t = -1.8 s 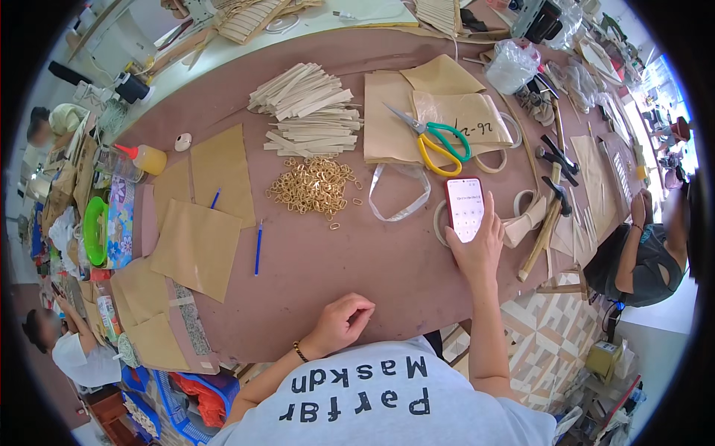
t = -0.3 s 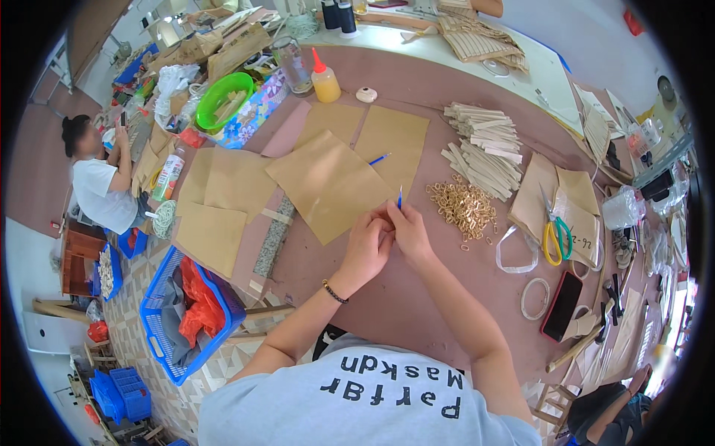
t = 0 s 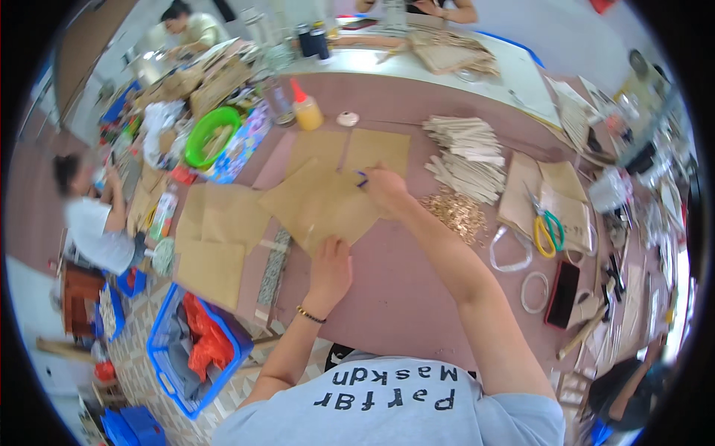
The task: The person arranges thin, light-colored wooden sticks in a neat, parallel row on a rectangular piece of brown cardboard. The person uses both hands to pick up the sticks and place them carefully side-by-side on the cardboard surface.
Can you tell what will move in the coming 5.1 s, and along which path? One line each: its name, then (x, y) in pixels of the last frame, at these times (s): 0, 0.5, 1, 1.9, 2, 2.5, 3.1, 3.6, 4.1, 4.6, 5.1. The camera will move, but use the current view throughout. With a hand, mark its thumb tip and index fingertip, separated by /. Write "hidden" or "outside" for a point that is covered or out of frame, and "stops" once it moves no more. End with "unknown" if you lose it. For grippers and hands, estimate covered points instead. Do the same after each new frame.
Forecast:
thin blue pen: (363, 183) (354, 180) (487, 157) (484, 164) stops
thin blue pen: (362, 174) (363, 179) (504, 157) (514, 177) stops
brown cardboard sheet: (322, 206) (313, 204) (361, 238) (399, 301) (402, 300) (436, 288) (432, 307) (436, 298) (434, 285) (441, 287) (431, 287)
larger brown cardboard sheet: (317, 149) (317, 149) (317, 149) (317, 149) (317, 149) (317, 149) (317, 149) (317, 149) (317, 149) (317, 149) (315, 164)
left hand: (347, 260)/(346, 243) (333, 240)/(333, 232) (372, 287)/(372, 281) (394, 355)/(402, 348) (394, 356)/(402, 349) (414, 360)/(423, 352) (464, 255)/(482, 237) (466, 232)/(472, 224) (351, 170)/(354, 164) (436, 176)/(442, 172) (319, 177)/(316, 164)
right hand: (367, 185)/(369, 178) (372, 192)/(371, 184) (498, 169)/(506, 157) (419, 257)/(419, 241) (422, 257)/(424, 249) (467, 251)/(469, 246) (465, 288)/(466, 281) (477, 266)/(477, 260) (470, 246)/(471, 234) (479, 248)/(479, 232) (448, 243)/(452, 238)

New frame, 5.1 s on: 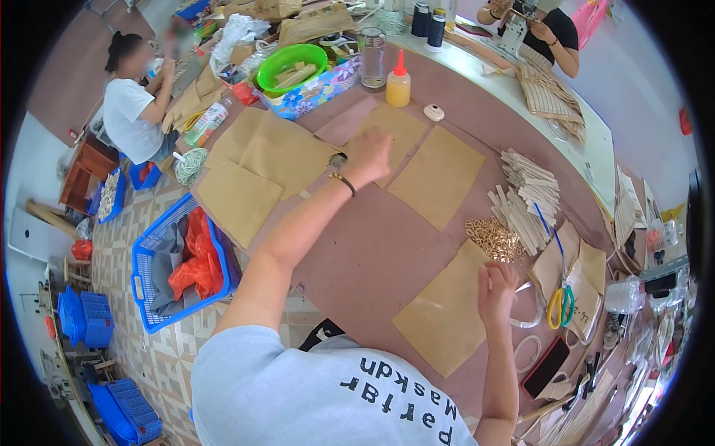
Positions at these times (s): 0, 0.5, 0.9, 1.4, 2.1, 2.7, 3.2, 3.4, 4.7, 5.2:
larger brown cardboard sheet: (388, 139) (379, 143) (378, 145) (414, 119) (481, 292) (459, 298) (460, 301) (459, 306) (442, 316) (442, 316)
left hand: (384, 154)/(386, 140) (341, 125)/(344, 125) (369, 117)/(368, 120) (427, 84)/(423, 83) (526, 241)/(521, 233) (400, 315)/(410, 286) (409, 319)/(420, 291) (410, 328)/(421, 301) (482, 243)/(489, 228) (522, 204)/(528, 181)
right hand: (479, 274)/(484, 271) (394, 170)/(395, 155) (386, 152)/(387, 143) (506, 230)/(502, 220) (494, 300)/(492, 293) (452, 359)/(467, 344) (463, 355)/(491, 338) (460, 357)/(485, 339) (530, 226)/(536, 212) (540, 240)/(541, 232)

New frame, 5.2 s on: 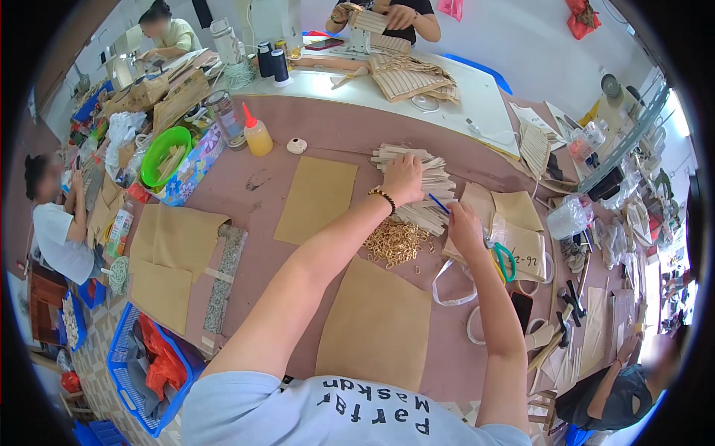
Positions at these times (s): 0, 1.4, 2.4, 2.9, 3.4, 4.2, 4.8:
bunch of thin light-colored sticks: (404, 184) (382, 341) (369, 354) (369, 354) (365, 354) (366, 345) (367, 344)
left hand: (416, 190)/(414, 165) (363, 343)/(383, 315) (361, 282)/(358, 265) (365, 316)/(369, 297) (356, 337)/(364, 323) (367, 295)/(366, 290) (363, 264)/(356, 261)
right hand: (449, 214)/(447, 206) (433, 306)/(436, 298) (398, 289)/(398, 269) (399, 311)/(401, 298) (393, 341)/(397, 330) (407, 308)/(407, 302) (414, 291)/(418, 287)

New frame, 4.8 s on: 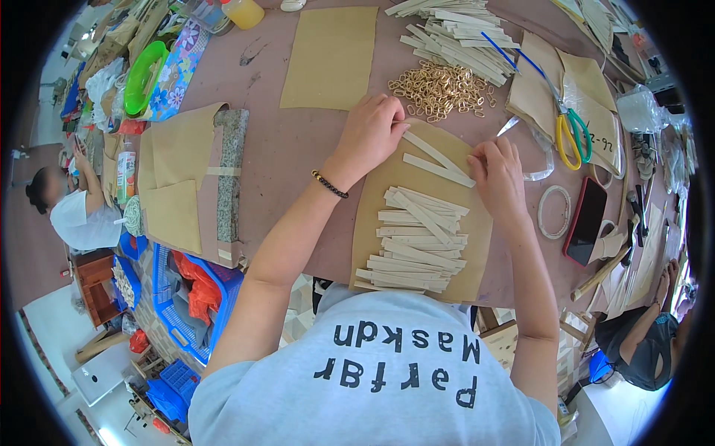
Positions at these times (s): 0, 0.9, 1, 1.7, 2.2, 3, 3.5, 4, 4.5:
left hand: (405, 124)/(395, 119) (394, 169)/(403, 158) (395, 165)/(404, 154) (398, 151)/(408, 135) (402, 147)/(406, 136) (399, 155)/(399, 139) (393, 209)/(398, 197) (387, 205)/(389, 199) (385, 173)/(393, 159)
right hand: (473, 159)/(478, 154) (461, 176)/(456, 165) (464, 171)/(457, 158) (471, 162)/(461, 142) (469, 153)/(468, 144) (471, 163)/(469, 151) (453, 214)/(455, 200) (426, 218)/(432, 204) (440, 181)/(442, 164)

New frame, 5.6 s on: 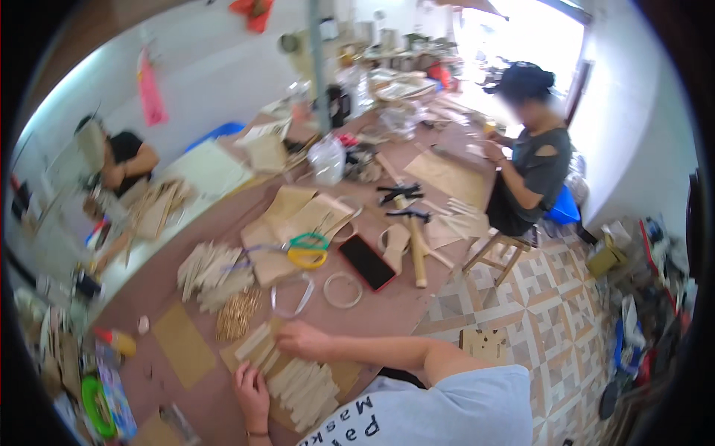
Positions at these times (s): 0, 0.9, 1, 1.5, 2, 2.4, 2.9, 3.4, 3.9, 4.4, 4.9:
left hand: (261, 376)/(257, 372) (260, 369)/(254, 365) (264, 375)/(258, 370) (277, 388)/(272, 385) (277, 390)/(272, 384) (266, 380)/(261, 376) (269, 379)/(265, 374) (270, 380)/(267, 372) (267, 375)/(264, 368) (268, 370)/(255, 357) (281, 369)/(251, 346)
right hand: (287, 353)/(284, 349) (288, 337)/(281, 334) (292, 341)/(284, 337) (310, 353)/(297, 350) (303, 356)/(294, 353) (297, 353)/(289, 352) (293, 340)/(278, 339) (295, 348)/(284, 345) (303, 344)/(284, 342) (292, 343)/(277, 334) (288, 356)/(267, 330)

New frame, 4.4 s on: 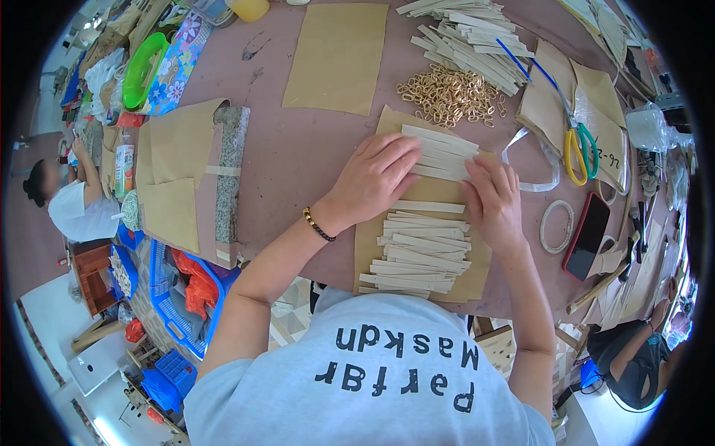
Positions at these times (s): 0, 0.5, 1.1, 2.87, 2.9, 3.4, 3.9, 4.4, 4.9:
left hand: (411, 178)/(418, 154) (422, 189)/(425, 135) (395, 203)/(404, 178) (395, 222)/(407, 211) (395, 221)/(407, 210) (396, 221)/(402, 210) (394, 220)/(399, 208) (394, 218)/(400, 203) (393, 213)/(399, 200)
right hand: (465, 186)/(468, 162) (444, 188)/(460, 142) (468, 214)/(472, 190) (463, 231)/(456, 216) (463, 230)/(455, 214) (462, 219)/(460, 202) (461, 229)/(464, 214) (455, 231)/(455, 217) (457, 228)/(454, 212)

